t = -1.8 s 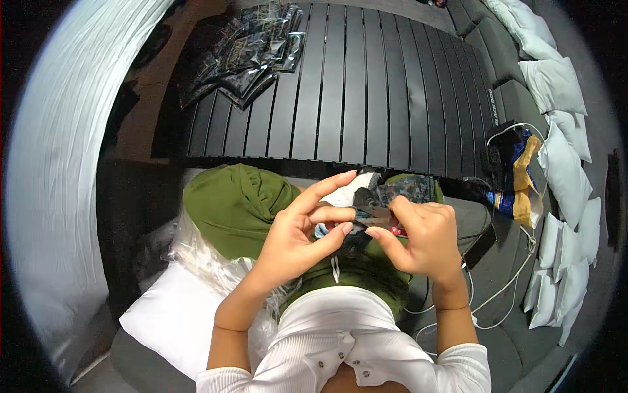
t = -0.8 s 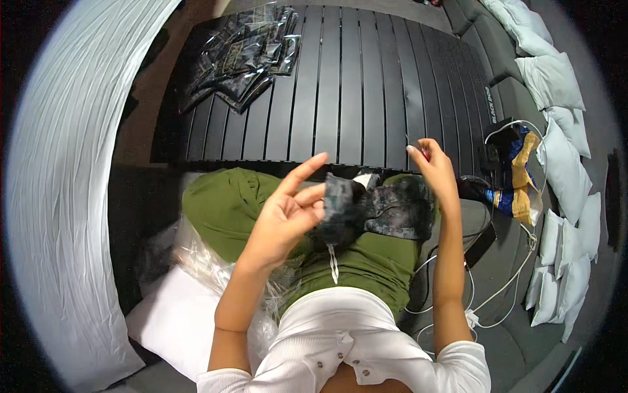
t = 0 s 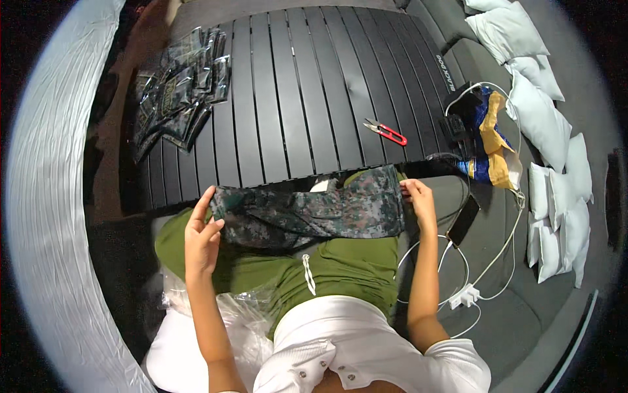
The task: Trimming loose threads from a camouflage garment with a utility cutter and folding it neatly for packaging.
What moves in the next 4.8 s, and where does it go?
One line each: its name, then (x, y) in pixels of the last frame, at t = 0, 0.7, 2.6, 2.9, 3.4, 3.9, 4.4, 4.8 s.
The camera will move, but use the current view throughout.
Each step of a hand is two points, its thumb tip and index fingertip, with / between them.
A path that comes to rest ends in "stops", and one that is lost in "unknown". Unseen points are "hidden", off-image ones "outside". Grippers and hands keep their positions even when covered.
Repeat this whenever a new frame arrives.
camouflage garment with red emblem: (309, 212) (311, 210) (289, 228) (292, 229) (291, 225) (295, 225) (305, 226) (324, 227)
red thread snips: (387, 133) (387, 133) (340, 157) (324, 234) (310, 255) (312, 256) (329, 249) (343, 259)
left hand: (224, 224)/(212, 189) (221, 234)/(211, 200) (261, 276)/(254, 245) (269, 275)/(267, 240) (279, 279)/(280, 242) (282, 277)/(286, 243) (286, 280)/(295, 246) (304, 284)/(303, 246)
right hand: (407, 180)/(401, 186) (420, 179)/(420, 179) (337, 161)/(334, 158) (312, 253)/(323, 222) (297, 275)/(322, 248) (300, 271)/(330, 249) (319, 269)/(342, 244) (329, 277)/(358, 253)

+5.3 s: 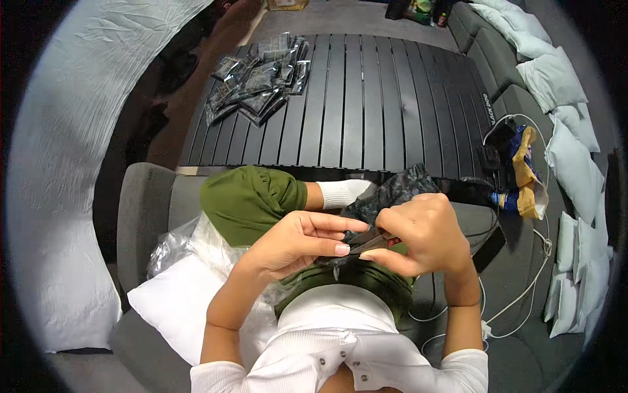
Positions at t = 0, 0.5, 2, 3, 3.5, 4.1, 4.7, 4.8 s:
camouflage garment with red emblem: (385, 196) (381, 231) (393, 246) (368, 180) (357, 145) (357, 129) (360, 137) (365, 139)
red thread snips: (381, 242) (413, 247) (459, 211) (368, 108) (363, 59) (342, 63) (490, 203) (512, 268)
left hand: (341, 250)/(356, 225) (340, 271)/(357, 238) (350, 243)/(364, 211) (327, 122)/(341, 110) (338, 80)/(349, 73) (320, 133)/(327, 126) (313, 137)/(316, 131) (313, 134)/(318, 128)
right hand: (369, 253)/(401, 235) (390, 266)/(415, 241) (463, 187)/(449, 196) (357, 73)/(355, 95) (342, 40)/(358, 57) (339, 45)/(335, 65) (487, 196)/(490, 202) (507, 261)/(508, 268)

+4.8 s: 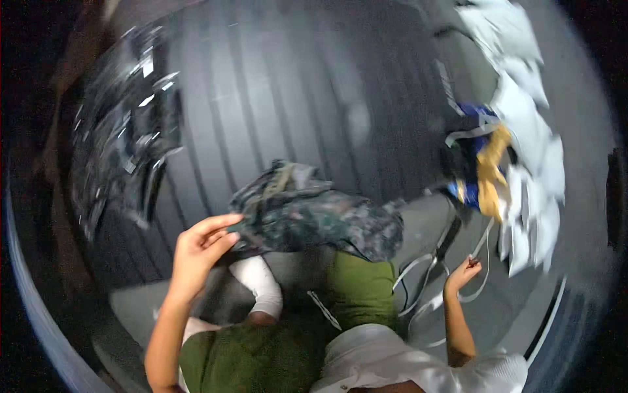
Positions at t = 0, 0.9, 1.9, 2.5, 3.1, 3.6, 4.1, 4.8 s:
camouflage garment with red emblem: (314, 218) (370, 236) (441, 263) (412, 276) (318, 290) (280, 309) (286, 333) (280, 331)
red thread snips: (473, 261) (415, 295) (409, 295) (452, 284) (343, 261) (321, 282) (306, 297) (298, 290)
left hand: (235, 240)/(234, 218) (287, 242)/(295, 218) (430, 249)/(439, 222) (368, 269)/(369, 242) (288, 270)/(286, 247) (263, 285)/(256, 247) (270, 309)/(243, 253) (263, 303)/(224, 244)
right hand: (469, 256)/(469, 259) (413, 295)/(419, 295) (407, 293)/(414, 295) (452, 280)/(453, 280) (319, 258)/(334, 228) (292, 293)/(319, 282) (279, 305)/(299, 296) (275, 298)/(296, 291)

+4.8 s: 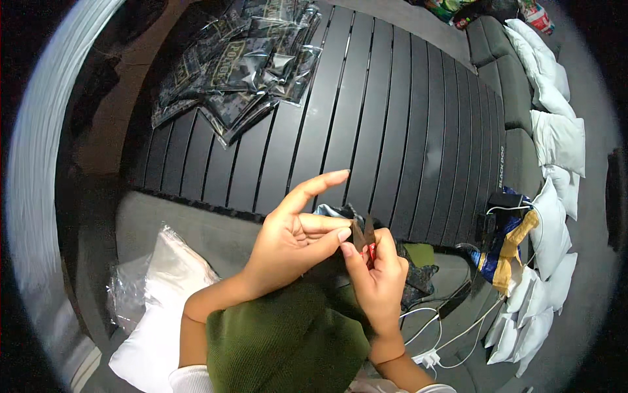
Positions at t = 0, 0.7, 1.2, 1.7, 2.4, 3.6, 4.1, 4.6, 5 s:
camouflage garment with red emblem: (339, 273) (345, 269) (343, 269) (353, 262) (342, 267) (339, 270) (343, 266) (349, 263) (340, 268)
red thread snips: (367, 246) (379, 252) (375, 249) (395, 249) (375, 250) (375, 250) (384, 248) (392, 249) (379, 251)
left hand: (343, 236)/(334, 175) (341, 236)/(347, 200) (344, 243)/(337, 174) (345, 236)/(338, 171) (343, 238)/(342, 179) (340, 238)/(344, 189) (343, 239)/(349, 192) (341, 222)/(352, 210) (344, 226)/(352, 207)
right hand: (343, 245)/(363, 247) (354, 255)/(375, 258) (351, 254)/(370, 256) (372, 247)/(384, 260) (352, 254)/(371, 254) (355, 256)/(374, 253) (368, 250)/(381, 254) (372, 250)/(386, 253) (359, 258)/(376, 256)

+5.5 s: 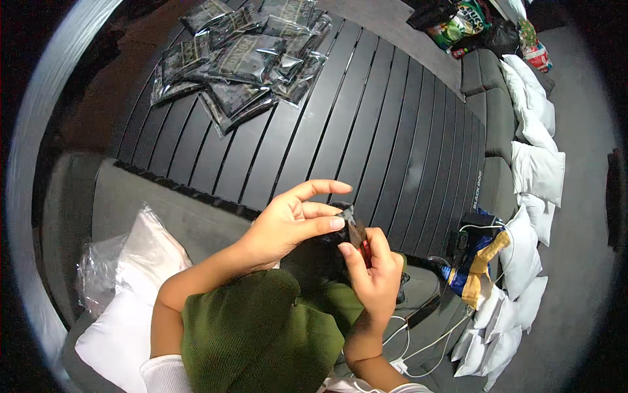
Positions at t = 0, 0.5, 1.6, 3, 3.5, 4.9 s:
camouflage garment with red emblem: (329, 260) (328, 261) (332, 242) (336, 227) (356, 235) (340, 195)
red thread snips: (361, 242) (361, 245) (371, 232) (427, 218) stops
left hand: (338, 222)/(343, 188) (337, 224)/(342, 193) (325, 197)/(328, 171) (270, 200)/(285, 182) (356, 137)/(338, 140) (239, 204)/(229, 215)
right hand: (344, 244)/(355, 243) (344, 243)/(355, 246) (347, 223)/(360, 218) (423, 256)/(419, 264) (428, 277)/(423, 283) (431, 216)/(427, 215)

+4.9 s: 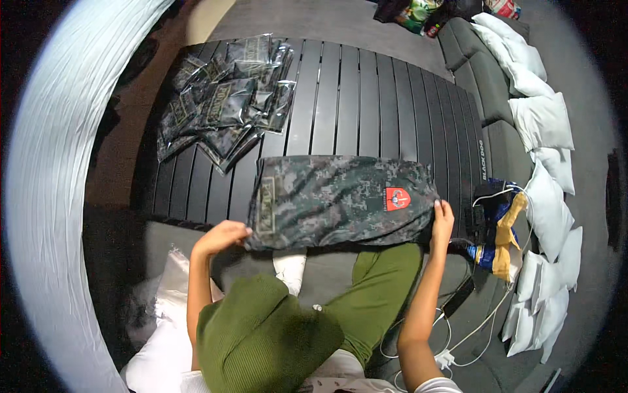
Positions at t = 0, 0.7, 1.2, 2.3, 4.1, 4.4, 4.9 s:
camouflage garment with red emblem: (339, 201) (309, 197) (287, 206) (307, 210) (323, 154) (314, 212) (332, 198)
left hand: (251, 230)/(245, 241) (324, 123)/(308, 137) (164, 142)/(177, 137) (213, 174)/(218, 175) (166, 159)/(176, 158) (136, 178)/(148, 170) (250, 189)/(240, 178)
right hand: (437, 199)/(434, 199) (350, 226)/(364, 192) (385, 211)/(389, 198) (420, 164)/(418, 172) (474, 172)/(475, 164) (500, 184)/(491, 175) (430, 199)/(434, 190)

